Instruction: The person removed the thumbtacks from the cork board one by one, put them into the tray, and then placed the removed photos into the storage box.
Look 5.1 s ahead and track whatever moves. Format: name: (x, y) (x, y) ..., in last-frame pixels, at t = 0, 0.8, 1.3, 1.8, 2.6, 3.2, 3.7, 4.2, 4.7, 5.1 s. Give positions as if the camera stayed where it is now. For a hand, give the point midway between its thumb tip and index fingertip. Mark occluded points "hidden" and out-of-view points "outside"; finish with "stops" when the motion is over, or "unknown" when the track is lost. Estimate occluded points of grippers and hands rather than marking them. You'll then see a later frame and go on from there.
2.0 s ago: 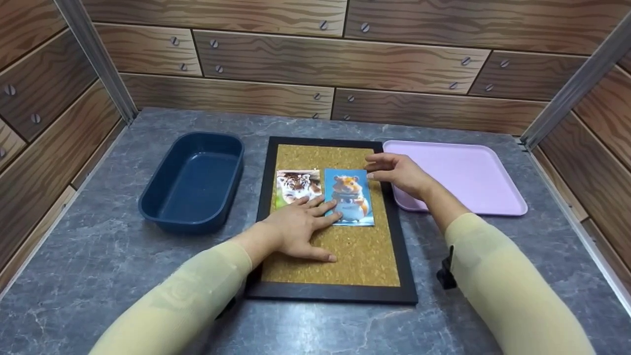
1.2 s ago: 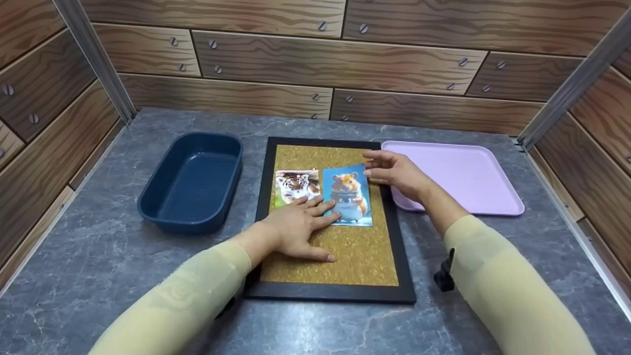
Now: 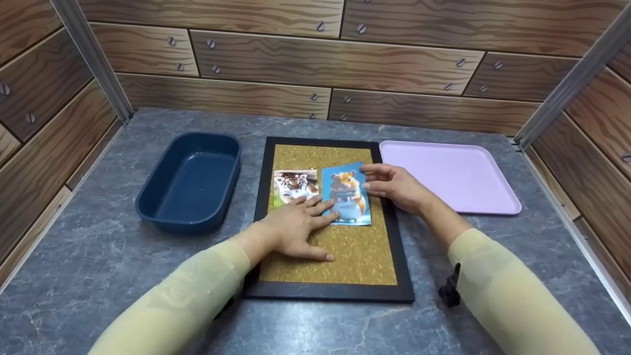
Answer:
blue hamster photo: (346, 195) (346, 195) (346, 195) (346, 196) (346, 194) (347, 193) (346, 193) (347, 192) (347, 187) (347, 182)

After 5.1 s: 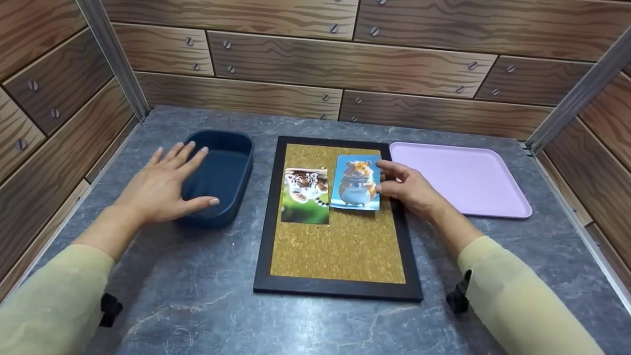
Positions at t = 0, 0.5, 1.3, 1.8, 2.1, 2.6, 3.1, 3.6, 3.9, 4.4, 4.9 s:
blue hamster photo: (357, 181) (355, 177) (338, 169) (316, 163) (306, 162) (290, 157) (278, 154) (260, 155) (250, 155) (241, 155) (234, 158)
left hand: (225, 179) (201, 185) (193, 192) stops
right hand: (383, 180) (382, 176) (366, 167) (346, 160) (337, 159) (322, 155) (310, 153) (295, 153) (286, 153) (275, 153) (269, 155)

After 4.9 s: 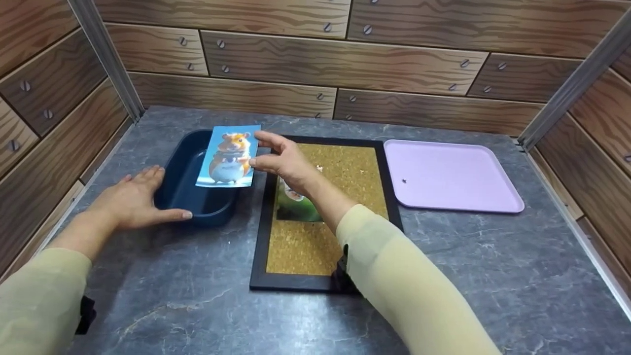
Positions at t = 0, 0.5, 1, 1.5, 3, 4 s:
blue hamster photo: (229, 157) (224, 158) (219, 160) (211, 163) (197, 167) (207, 175)
right hand: (263, 154) (257, 156) (253, 158) (246, 160) (232, 169) (236, 164)

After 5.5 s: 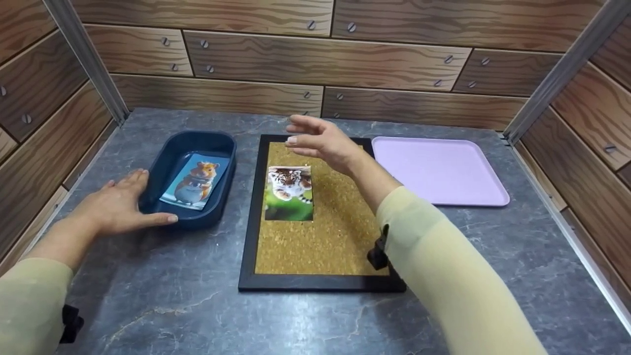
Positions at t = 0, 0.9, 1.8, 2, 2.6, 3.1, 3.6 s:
right hand: (303, 136) (317, 145) (312, 157) (312, 160) (305, 165) (302, 168) (301, 172)

